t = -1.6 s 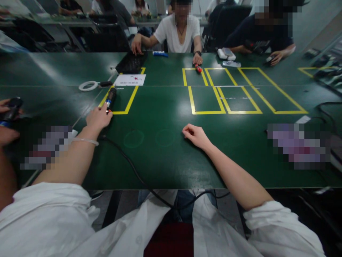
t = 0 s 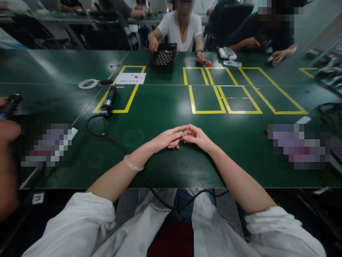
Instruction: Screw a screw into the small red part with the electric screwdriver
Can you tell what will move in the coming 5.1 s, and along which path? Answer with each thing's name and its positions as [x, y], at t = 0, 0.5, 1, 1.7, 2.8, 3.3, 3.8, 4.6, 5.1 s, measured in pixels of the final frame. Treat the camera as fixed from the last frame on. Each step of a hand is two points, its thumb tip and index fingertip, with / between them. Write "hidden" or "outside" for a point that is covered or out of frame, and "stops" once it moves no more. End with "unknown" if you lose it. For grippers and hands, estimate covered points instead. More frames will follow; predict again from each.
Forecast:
black corded electric screwdriver: [109, 101] [109, 101] [109, 101] [109, 101] [118, 102] [175, 117] [183, 121] [184, 120] [154, 108]
left hand: [184, 133]/[188, 127] [179, 129]/[179, 133] [182, 137]/[178, 133] [180, 135]/[178, 131] [129, 115]/[119, 109] [176, 136]/[172, 123] [183, 141]/[180, 125] [182, 138]/[180, 123] [153, 124]/[148, 112]
right hand: [183, 138]/[181, 132] [180, 138]/[181, 135] [180, 135]/[181, 134] [181, 136]/[182, 134] [181, 136]/[180, 133] [183, 135]/[186, 132] [183, 139]/[183, 138] [186, 132]/[186, 134] [186, 132]/[186, 135]

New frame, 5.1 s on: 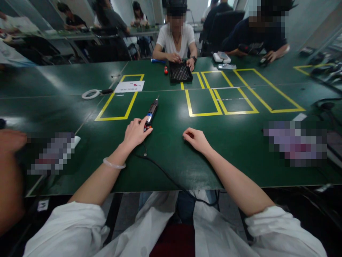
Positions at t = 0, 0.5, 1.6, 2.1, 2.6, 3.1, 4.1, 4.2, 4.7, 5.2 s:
black corded electric screwdriver: [151, 114] [111, 108] [103, 108] stops
small red part: hidden hidden [133, 116] [177, 141] stops
left hand: [152, 129]/[147, 117] [114, 118]/[107, 111] [139, 114]/[140, 114] [179, 140]/[182, 131] [180, 140]/[178, 140] [179, 139]/[178, 139] [178, 143]/[176, 138] [178, 142]/[177, 138] [141, 118]/[139, 113] [109, 122]/[102, 113]
right hand: [184, 135]/[184, 137] [183, 136]/[183, 138] [183, 137]/[183, 139] [176, 145]/[176, 142] [177, 142]/[179, 138] stops

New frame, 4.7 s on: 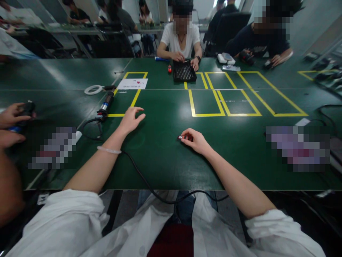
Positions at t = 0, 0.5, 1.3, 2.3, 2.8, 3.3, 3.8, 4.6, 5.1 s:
black corded electric screwdriver: [106, 104] [107, 104] [156, 113] [181, 123] [181, 123] [179, 122] [146, 113] [107, 104] [107, 104]
small red part: [180, 138] [179, 138] [180, 137] [179, 136] [179, 137] [176, 136] hidden hidden [172, 129]
left hand: [143, 115]/[141, 110] [110, 118]/[104, 109] [162, 128]/[157, 118] [179, 141]/[178, 125] [179, 141]/[178, 125] [179, 138]/[176, 123] [146, 126]/[142, 115] [107, 114]/[101, 113] [172, 125]/[176, 121]

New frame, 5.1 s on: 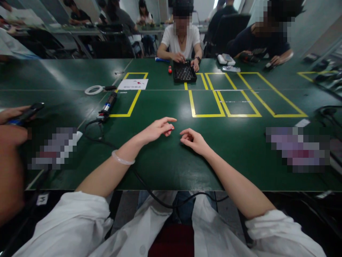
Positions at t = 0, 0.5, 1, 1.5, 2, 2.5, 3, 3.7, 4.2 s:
black corded electric screwdriver: [108, 105] [108, 105] [108, 105] [108, 105] [108, 105] [110, 105] [148, 115] [180, 126] [181, 126]
small red part: [172, 129] [180, 138] stops
left hand: [173, 125]/[176, 121] [181, 134]/[180, 139] [182, 140]/[181, 137] [181, 141]/[180, 136] [130, 115]/[123, 105] [114, 123]/[109, 117] [154, 130]/[149, 119] [181, 146]/[179, 130] [181, 145]/[179, 130]

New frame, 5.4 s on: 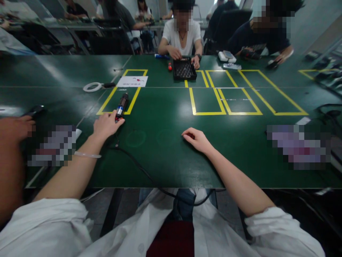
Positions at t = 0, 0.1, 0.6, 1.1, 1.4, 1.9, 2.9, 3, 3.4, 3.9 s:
black corded electric screwdriver: [121, 108] [116, 106] [111, 101] stops
left hand: [125, 120]/[117, 113] [120, 117]/[111, 112] [111, 114]/[102, 109] [110, 110]/[102, 111] [123, 108]/[122, 108] [180, 135]/[182, 126] [179, 135]/[184, 130] [178, 135]/[183, 131] [179, 140]/[182, 136] [181, 137]/[182, 135]

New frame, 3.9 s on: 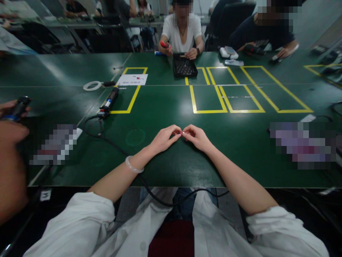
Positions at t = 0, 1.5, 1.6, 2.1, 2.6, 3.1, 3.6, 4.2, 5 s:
black corded electric screwdriver: [110, 101] [110, 101] [110, 101] [110, 99] [111, 101] [148, 111] [178, 119] stops
left hand: [181, 135]/[182, 134] [171, 125]/[173, 124] [163, 121]/[164, 117] [116, 116]/[104, 109] [114, 116]/[107, 108] [153, 126]/[147, 115] [180, 139]/[177, 124] [179, 139]/[177, 124] [179, 134]/[175, 120]

